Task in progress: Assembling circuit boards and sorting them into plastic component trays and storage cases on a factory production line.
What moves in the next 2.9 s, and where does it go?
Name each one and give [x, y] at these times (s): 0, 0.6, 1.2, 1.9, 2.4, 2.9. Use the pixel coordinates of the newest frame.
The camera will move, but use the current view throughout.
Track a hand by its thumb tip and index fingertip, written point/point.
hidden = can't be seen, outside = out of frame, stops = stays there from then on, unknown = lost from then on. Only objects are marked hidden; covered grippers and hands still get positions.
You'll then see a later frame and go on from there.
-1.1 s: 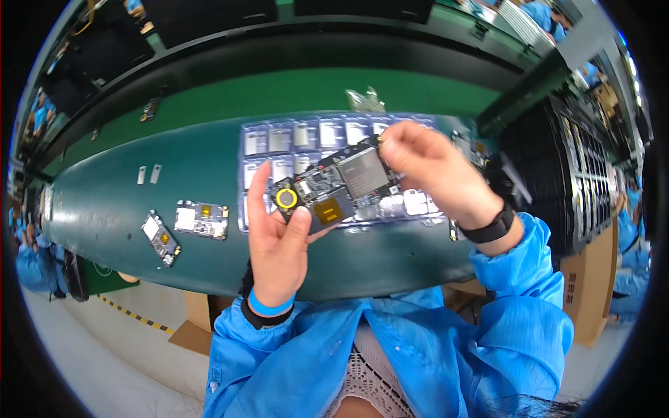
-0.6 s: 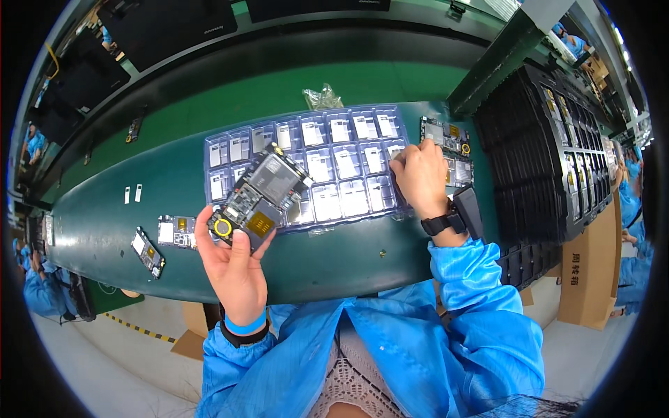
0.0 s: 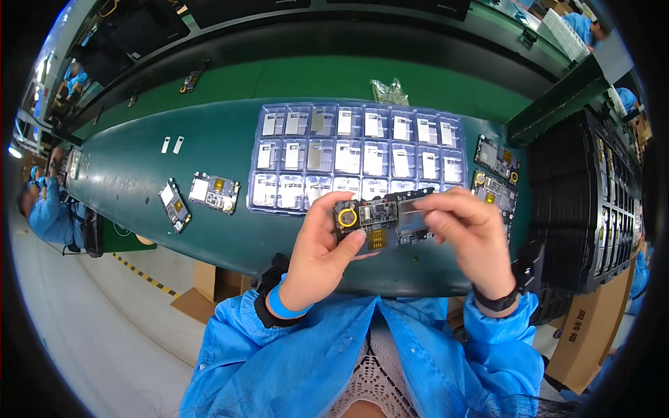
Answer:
black circuit board with yellow ring: [384, 218] [390, 226] [390, 229] [393, 225] [397, 230] [400, 232]
small silver metal shield cover: [412, 220] [391, 221] [391, 223] [390, 227] [392, 231] [395, 230]
left hand: [361, 235]/[351, 193] [375, 240]/[365, 198] [377, 243]/[369, 202] [371, 233]/[361, 213] [373, 234]/[364, 213] [381, 232]/[371, 210]
right hand: [428, 219]/[421, 205] [404, 217]/[403, 214] [404, 218]/[404, 216] [402, 223]/[410, 214] [416, 213]/[438, 194] [408, 224]/[420, 211]

